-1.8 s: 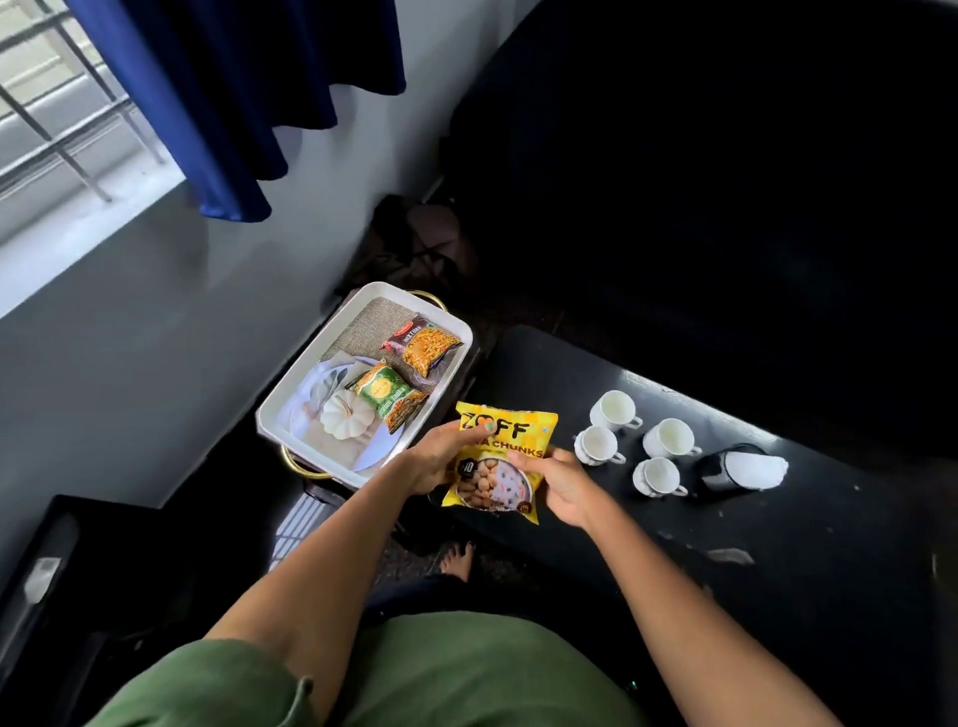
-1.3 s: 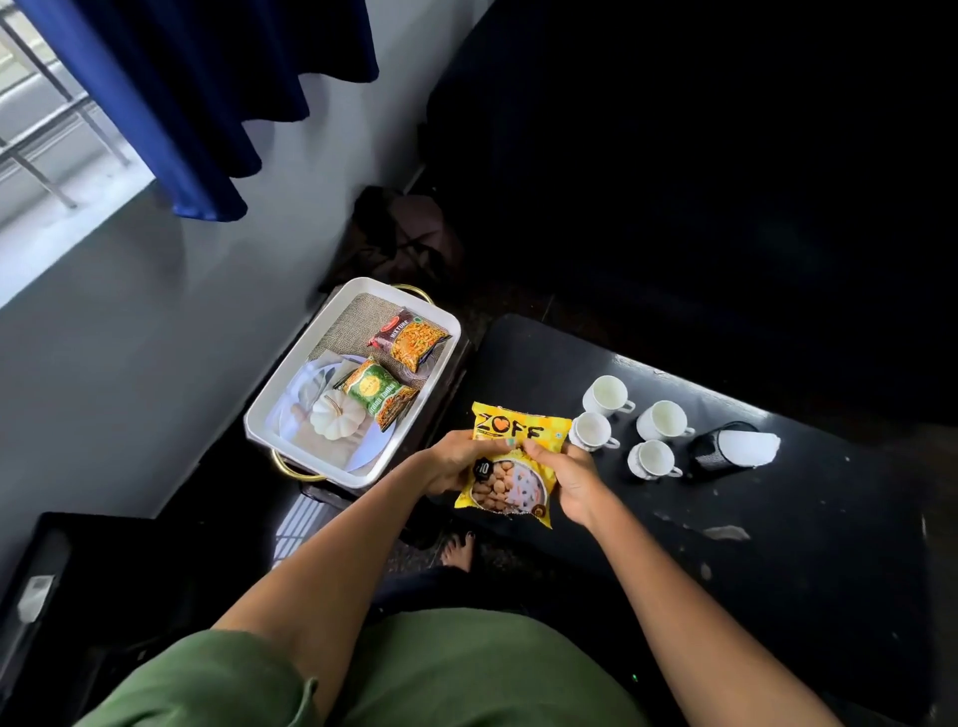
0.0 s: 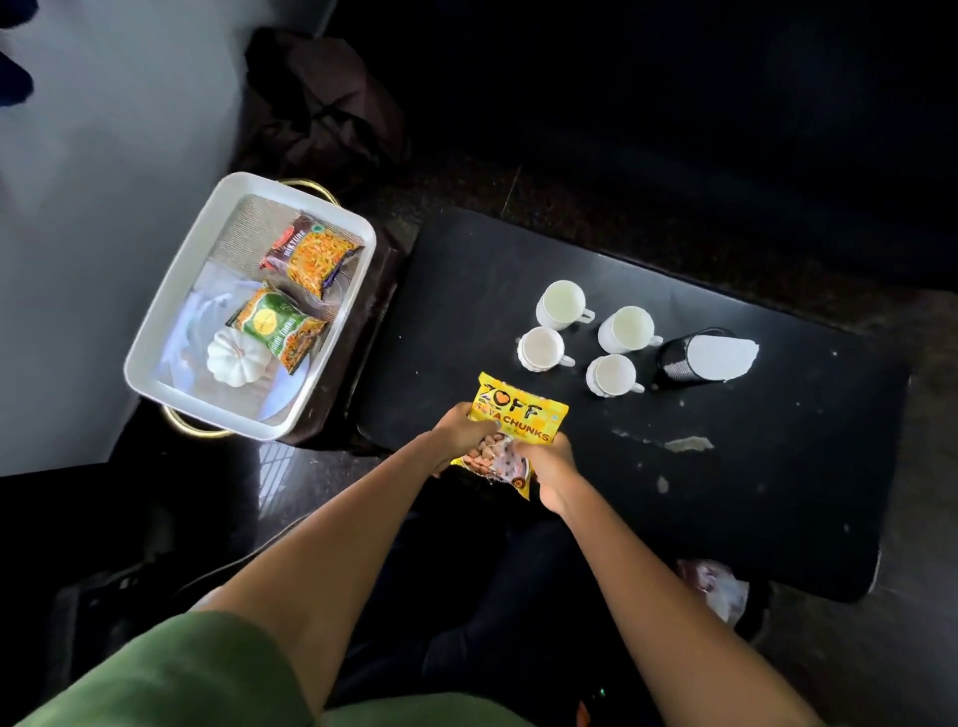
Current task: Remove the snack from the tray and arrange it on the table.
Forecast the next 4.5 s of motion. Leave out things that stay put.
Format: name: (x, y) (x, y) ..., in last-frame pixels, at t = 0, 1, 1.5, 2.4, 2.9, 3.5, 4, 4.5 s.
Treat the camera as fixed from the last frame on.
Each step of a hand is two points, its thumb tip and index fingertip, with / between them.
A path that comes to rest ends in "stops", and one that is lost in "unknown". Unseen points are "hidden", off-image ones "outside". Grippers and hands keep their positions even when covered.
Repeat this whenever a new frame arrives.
green snack packet: (278, 325) (278, 325) (283, 319) (421, 384) (490, 438) (575, 466) (568, 455) (567, 452)
left hand: (497, 423)/(492, 422) (334, 381)/(332, 370) (289, 343)/(283, 355) (395, 424)/(394, 409) (470, 434)/(467, 417) (576, 466)/(565, 451) (535, 436)/(528, 423) (446, 389)/(461, 382)
right hand: (513, 446)/(514, 434) (424, 416)/(411, 417) (358, 408)/(343, 411) (426, 381)/(424, 393) (505, 445)/(509, 432) (594, 473)/(599, 463) (604, 462)/(598, 456) (504, 417)/(493, 422)

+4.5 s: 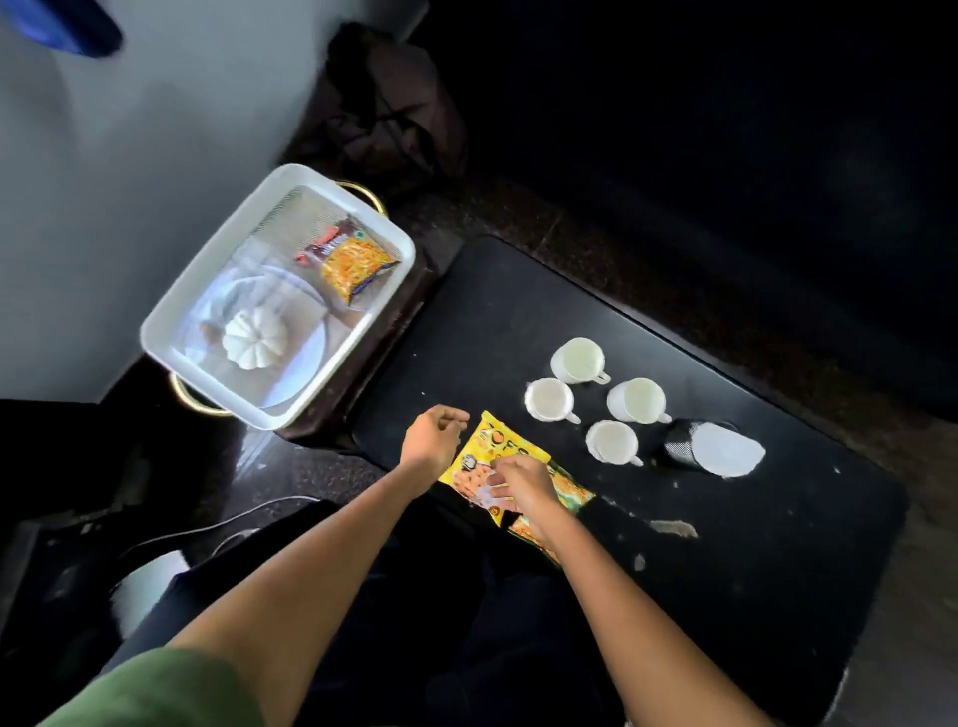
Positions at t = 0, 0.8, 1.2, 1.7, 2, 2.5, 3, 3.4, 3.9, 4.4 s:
brown and orange mixture packet: (349, 259) (350, 261) (384, 309) (447, 412) (451, 446) (504, 508) (594, 573) (620, 548) (612, 540) (614, 539)
left hand: (450, 424)/(467, 420) (354, 289)/(359, 295) (373, 342)/(373, 340) (423, 402)/(431, 408) (457, 429)/(462, 423) (507, 493)/(502, 487) (613, 558)/(570, 527) (631, 554)/(597, 507) (563, 561)/(570, 504) (575, 551)/(580, 504)
right hand: (500, 466)/(489, 468) (435, 445)/(421, 441) (467, 374)/(457, 391) (460, 423)/(456, 418) (471, 451)/(477, 436) (526, 493)/(524, 494) (616, 575)/(616, 574) (634, 572)/(649, 560) (599, 579)/(608, 533) (599, 577)/(612, 534)

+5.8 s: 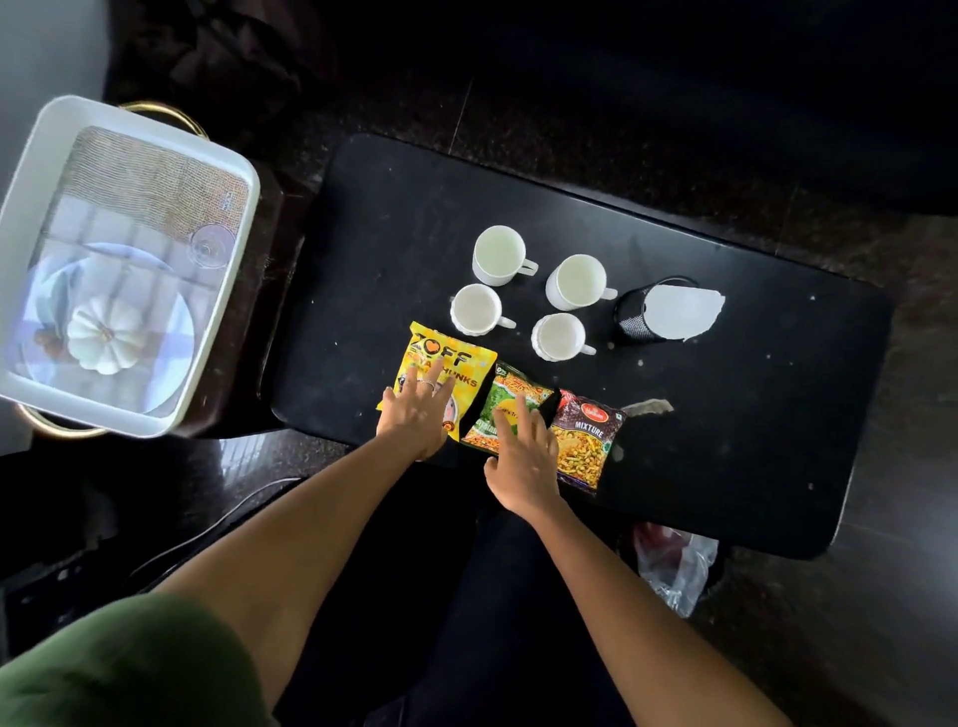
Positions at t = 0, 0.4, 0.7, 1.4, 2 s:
left hand: (440, 422)/(449, 369) (482, 465)/(507, 407) (483, 471)/(503, 405) (482, 338)/(452, 282) (492, 333)/(470, 290)
right hand: (492, 454)/(499, 403) (541, 456)/(589, 432) (533, 457)/(582, 434) (563, 362)/(597, 329) (556, 350)/(585, 319)

